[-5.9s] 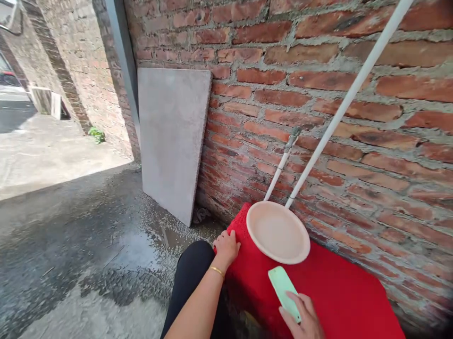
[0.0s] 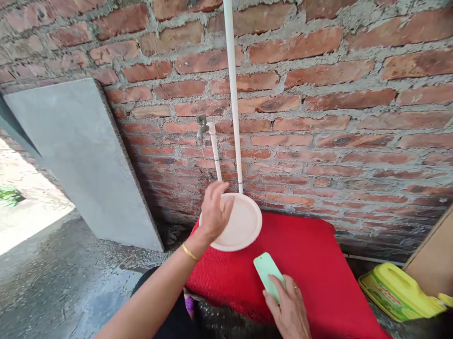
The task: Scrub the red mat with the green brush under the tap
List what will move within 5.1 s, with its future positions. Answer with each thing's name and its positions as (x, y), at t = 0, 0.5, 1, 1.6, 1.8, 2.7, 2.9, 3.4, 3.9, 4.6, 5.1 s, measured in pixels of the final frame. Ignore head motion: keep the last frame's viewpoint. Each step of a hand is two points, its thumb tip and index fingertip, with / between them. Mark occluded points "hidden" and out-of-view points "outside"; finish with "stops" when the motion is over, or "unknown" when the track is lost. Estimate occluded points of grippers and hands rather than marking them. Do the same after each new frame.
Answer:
green scrub brush: (270, 275) (316, 275) (329, 279) (338, 277) (296, 268) (293, 264) (308, 265) (313, 266) (297, 265) (313, 266) (291, 266)
left hand: (232, 197)/(231, 183) (247, 276)/(249, 257) (242, 270)/(245, 257) (240, 269)/(243, 257) (239, 268)/(243, 257) (246, 271)/(246, 257) stops
right hand: (267, 289)/(267, 276) (307, 284)/(311, 276) (322, 284)/(328, 278) (328, 282)/(336, 277) (294, 282)/(295, 271) (289, 276)/(292, 266) (299, 275)/(306, 265) (306, 273)/(313, 266) (293, 275)/(298, 266) (305, 275)/(311, 267) (286, 278)/(291, 268)

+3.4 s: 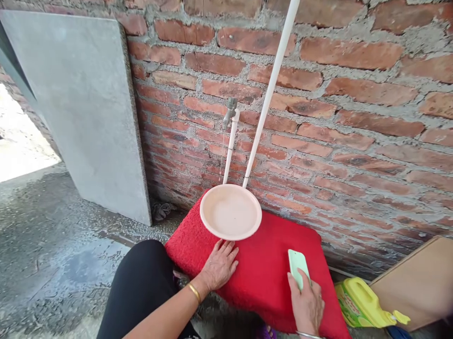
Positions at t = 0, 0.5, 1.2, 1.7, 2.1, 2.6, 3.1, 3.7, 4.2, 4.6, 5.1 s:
green scrub brush: (299, 268) (284, 264) (298, 269) (278, 265) (264, 265) (272, 266) (282, 268) (279, 269) (288, 271) (288, 272) (281, 270)
right hand: (292, 274)/(297, 268) (280, 273)/(284, 266) (290, 274)/(295, 269) (273, 275)/(277, 266) (259, 277)/(264, 266) (265, 277)/(270, 266) (275, 277)/(280, 268) (272, 278)/(277, 269) (280, 280)/(286, 271) (281, 282)/(286, 273) (275, 281)/(280, 272)

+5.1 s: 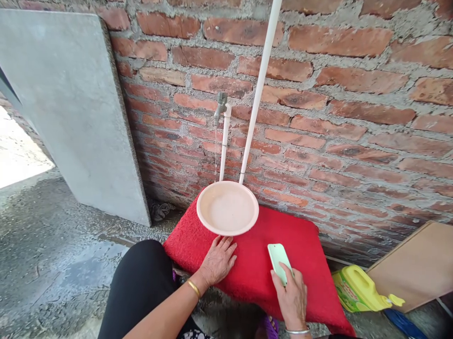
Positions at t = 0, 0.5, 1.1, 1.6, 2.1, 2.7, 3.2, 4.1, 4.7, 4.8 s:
green scrub brush: (280, 262) (261, 249) (259, 240) (261, 231) (259, 225) (261, 223) (262, 215) (288, 222) (295, 236) (303, 238)
left hand: (235, 255)/(237, 244) (235, 255)/(237, 245) (237, 256)/(237, 244) (245, 256)/(247, 242) (245, 261)/(248, 244) stops
right hand: (273, 273)/(279, 264) (256, 258)/(260, 251) (255, 250)/(259, 242) (258, 238)/(261, 232) (256, 232)/(258, 227) (256, 229)/(260, 224) (258, 220)/(261, 216) (283, 224)/(288, 223) (290, 241)/(296, 238) (293, 239)/(300, 237)

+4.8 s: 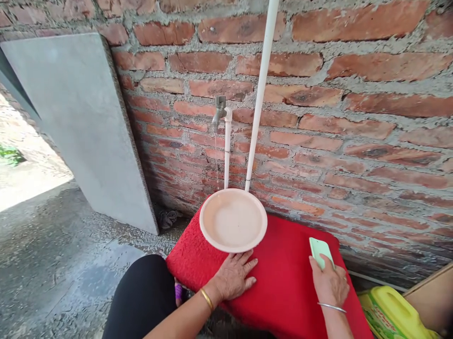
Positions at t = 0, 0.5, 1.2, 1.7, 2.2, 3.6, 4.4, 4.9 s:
green scrub brush: (321, 253) (273, 223) (268, 221) (332, 240) (317, 245) (286, 246) (306, 259) (277, 228)
right hand: (310, 255)/(318, 252) (270, 230)/(273, 224) (265, 229)/(266, 224) (321, 242)/(328, 242) (312, 251)/(317, 247) (283, 256)/(287, 249) (301, 268)/(305, 262) (276, 236)/(279, 231)

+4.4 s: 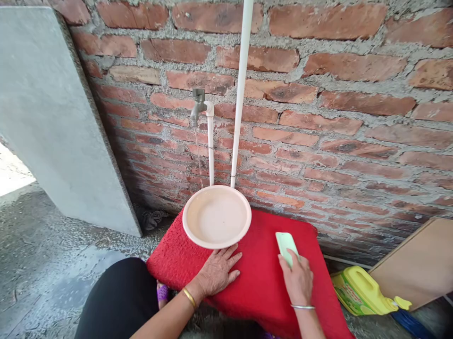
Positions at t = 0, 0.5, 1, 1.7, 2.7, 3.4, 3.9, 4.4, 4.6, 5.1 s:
green scrub brush: (287, 249) (262, 222) (320, 235) (334, 266) (270, 268) (253, 279) (326, 296) (283, 273) (326, 287) (288, 267)
left hand: (237, 274)/(241, 254) (236, 273)/(241, 255) (237, 273)/(241, 255) (237, 273)/(242, 255) (238, 272)/(241, 254) (230, 259)/(238, 248) (228, 259)/(239, 246) (227, 255)/(237, 244) stops
right hand: (282, 258)/(287, 251) (260, 230)/(263, 225) (311, 236)/(318, 236) (323, 266)/(328, 265) (268, 282)/(272, 271) (252, 296)/(256, 282) (310, 302)/(316, 294) (280, 286)/(284, 277) (311, 290)/(317, 285) (286, 281)/(288, 271)

